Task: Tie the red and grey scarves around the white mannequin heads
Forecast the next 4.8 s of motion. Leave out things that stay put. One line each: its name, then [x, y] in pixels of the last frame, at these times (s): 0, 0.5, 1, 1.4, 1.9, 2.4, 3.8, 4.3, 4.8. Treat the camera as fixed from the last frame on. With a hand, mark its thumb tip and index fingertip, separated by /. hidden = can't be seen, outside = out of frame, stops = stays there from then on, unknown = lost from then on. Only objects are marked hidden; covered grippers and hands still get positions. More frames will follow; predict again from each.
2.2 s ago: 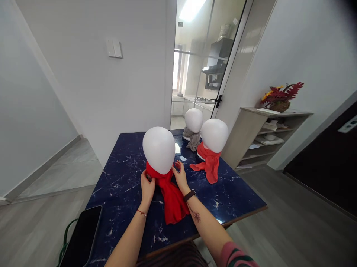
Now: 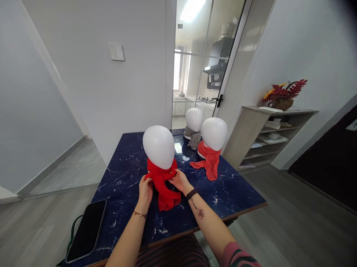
bright red scarf: [163, 186] [163, 185] [165, 189] [160, 181] [166, 176] [153, 170] hidden [146, 140] [197, 182]
left hand: [151, 179]/[150, 177] [146, 177]/[146, 178] [160, 177]/[156, 176] [143, 174]/[141, 173] [158, 175]/[144, 166] [158, 176]/[145, 167] [161, 175]/[147, 166] [160, 175]/[147, 166] [152, 177]/[143, 168]
right hand: [174, 170]/[171, 169] [173, 169]/[175, 172] [174, 168]/[176, 170] [192, 160]/[186, 161] [178, 142]/[180, 144] [153, 114]/[155, 115] unknown

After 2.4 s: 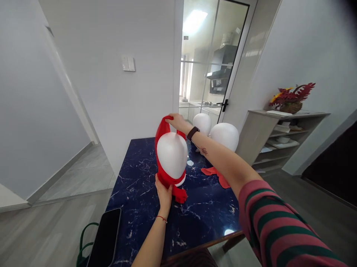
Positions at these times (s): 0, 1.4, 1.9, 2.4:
bright red scarf: [167, 178] hidden [160, 147] [214, 190]

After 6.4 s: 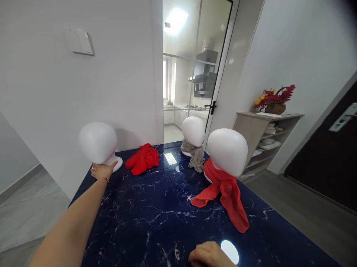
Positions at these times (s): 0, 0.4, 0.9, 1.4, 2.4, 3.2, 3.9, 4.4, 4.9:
white mannequin head: [226, 154] [226, 154] [225, 153] [224, 153] [162, 183] [156, 188] stops
coral red scarf: [223, 190] [223, 190] [212, 182] [214, 183] [162, 226] [163, 231] [162, 219] [161, 214] [153, 232]
left hand: [117, 162]/[92, 164] [126, 181]/[109, 181] [180, 255]/[170, 233] [184, 257]/[179, 233] [146, 247]/[147, 245] [148, 246]/[150, 253] [123, 250]/[120, 248] [127, 245]/[128, 230] unknown
right hand: [192, 263]/outside [224, 212]/[223, 205] [232, 176]/[240, 175] [237, 174]/[235, 177] [182, 219]/[183, 212] [177, 235]/[176, 226] [189, 208]/[191, 207] [203, 193]/[204, 190] [197, 202]/[198, 197]

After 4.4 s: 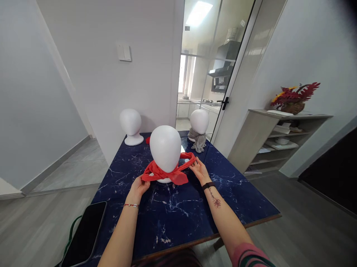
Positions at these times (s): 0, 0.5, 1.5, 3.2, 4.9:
white mannequin head: [165, 151] [165, 151] hidden [166, 151] [124, 141]
coral red scarf: [167, 174] [160, 184] [180, 185] [197, 167] [158, 154]
right hand: [195, 159]/[196, 157] [190, 163]/[191, 160] [197, 143]/[193, 140] [191, 161]/[199, 152] [160, 162]/[160, 153]

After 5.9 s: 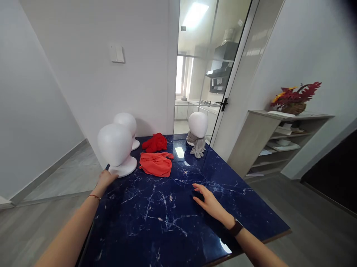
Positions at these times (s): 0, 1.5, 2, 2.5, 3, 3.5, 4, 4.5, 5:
white mannequin head: [197, 126] hidden [197, 147] [186, 159] [185, 159] stops
grey scarf: [197, 145] hidden [185, 177] [182, 191] [181, 199] [183, 198] [185, 197] [179, 193] [183, 194]
left hand: [119, 174]/[111, 168] [170, 191]/[174, 181] [172, 189]/[172, 183] [182, 200]/[174, 190] [174, 197]/[175, 190] [175, 193]/[182, 187] [173, 194]/[176, 191] [160, 189]/[166, 188] [161, 185]/[163, 183]

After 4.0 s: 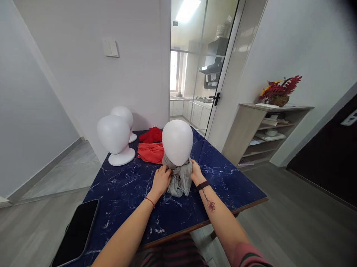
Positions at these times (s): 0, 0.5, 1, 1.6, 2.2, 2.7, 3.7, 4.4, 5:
grey scarf: [179, 178] [173, 174] [176, 174] [171, 174] [162, 150] [207, 173] [164, 161] [204, 174] [174, 180]
left hand: [169, 176]/[172, 174] [157, 173]/[162, 171] [158, 170]/[160, 168] [155, 172]/[157, 165] [174, 176]/[161, 162] [174, 175]/[164, 162] stops
right hand: [188, 160]/[186, 160] [192, 157]/[191, 159] [202, 153]/[198, 152] [195, 142]/[193, 139] [162, 110]/[160, 110] [240, 143]/[238, 143] [167, 112]/[167, 111] [223, 151]/[221, 154] [200, 148]/[196, 143]

